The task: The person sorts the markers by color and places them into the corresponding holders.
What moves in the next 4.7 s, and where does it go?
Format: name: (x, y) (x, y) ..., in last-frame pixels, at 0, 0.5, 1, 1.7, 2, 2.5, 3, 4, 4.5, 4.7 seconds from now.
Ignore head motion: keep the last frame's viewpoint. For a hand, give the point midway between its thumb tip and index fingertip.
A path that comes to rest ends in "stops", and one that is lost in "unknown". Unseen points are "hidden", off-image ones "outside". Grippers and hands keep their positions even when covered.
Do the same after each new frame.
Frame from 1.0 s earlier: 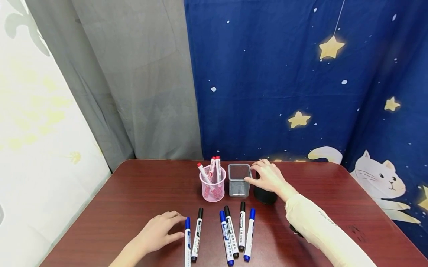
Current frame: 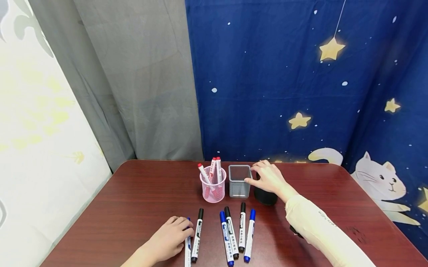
blue-capped white marker: (188, 244) (187, 248) (186, 249) (186, 250) (187, 250) (196, 249) (204, 241) (221, 201) (224, 182) (225, 176)
left hand: (182, 239) (180, 243) (178, 245) (178, 246) (179, 247) (189, 247) (199, 243) (219, 206) (221, 187) (222, 180)

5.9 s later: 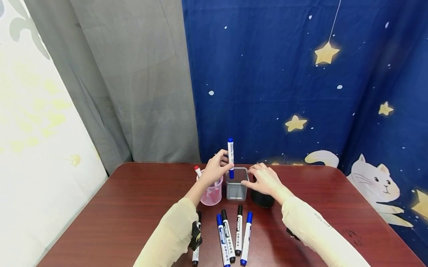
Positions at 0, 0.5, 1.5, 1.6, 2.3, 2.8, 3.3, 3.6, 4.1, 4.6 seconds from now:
blue-capped white marker: (231, 158) (232, 181) stops
blue-capped white marker: (223, 242) (223, 242) (223, 242) (223, 242) (221, 243) (218, 247) (220, 248) (224, 247) (228, 237) (230, 229)
left hand: (229, 161) (225, 159) (216, 231) (217, 236) (220, 250) (219, 252) (218, 250) (221, 247) (224, 238) (227, 232)

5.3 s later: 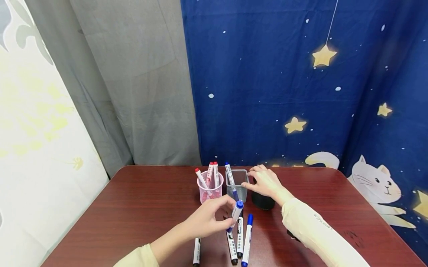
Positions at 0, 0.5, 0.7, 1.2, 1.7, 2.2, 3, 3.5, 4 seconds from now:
blue-capped white marker: (235, 216) (235, 196) (234, 187) (232, 171) (232, 164) (229, 181) stops
left hand: (233, 217) (233, 196) (231, 186) (228, 170) (229, 163) (226, 163) (234, 200) (242, 241) (244, 257)

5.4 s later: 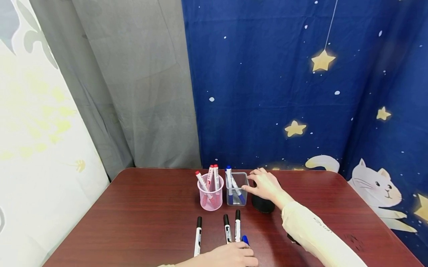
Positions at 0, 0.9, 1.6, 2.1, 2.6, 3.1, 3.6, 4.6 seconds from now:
blue-capped white marker: (248, 254) (245, 249) (243, 224) (242, 202) (237, 180) (236, 171) (235, 167) (233, 189)
left hand: outside (251, 252) (243, 218) (241, 195) (235, 173) (234, 162) (233, 159) (224, 160)

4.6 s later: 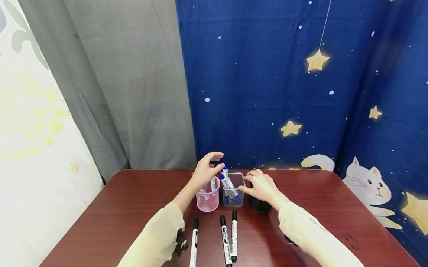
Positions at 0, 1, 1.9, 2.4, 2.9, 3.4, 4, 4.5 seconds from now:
black-capped white marker: (195, 245) (195, 245) (195, 245) (194, 249) (195, 249) (199, 248) (205, 236) (218, 227)
left hand: (220, 160) (208, 222) (195, 242) (194, 250) (192, 252) (198, 251) (205, 239) (216, 228)
right hand: (238, 184) (238, 184) (265, 180) (269, 186) unknown

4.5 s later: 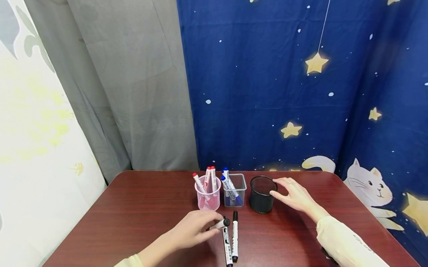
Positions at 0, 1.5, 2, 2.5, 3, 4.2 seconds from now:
black-capped white marker: (219, 225) (245, 194) (251, 184) (254, 175) (257, 171) (255, 189)
left hand: (217, 227) (244, 191) (249, 181) (253, 172) (256, 166) (252, 166)

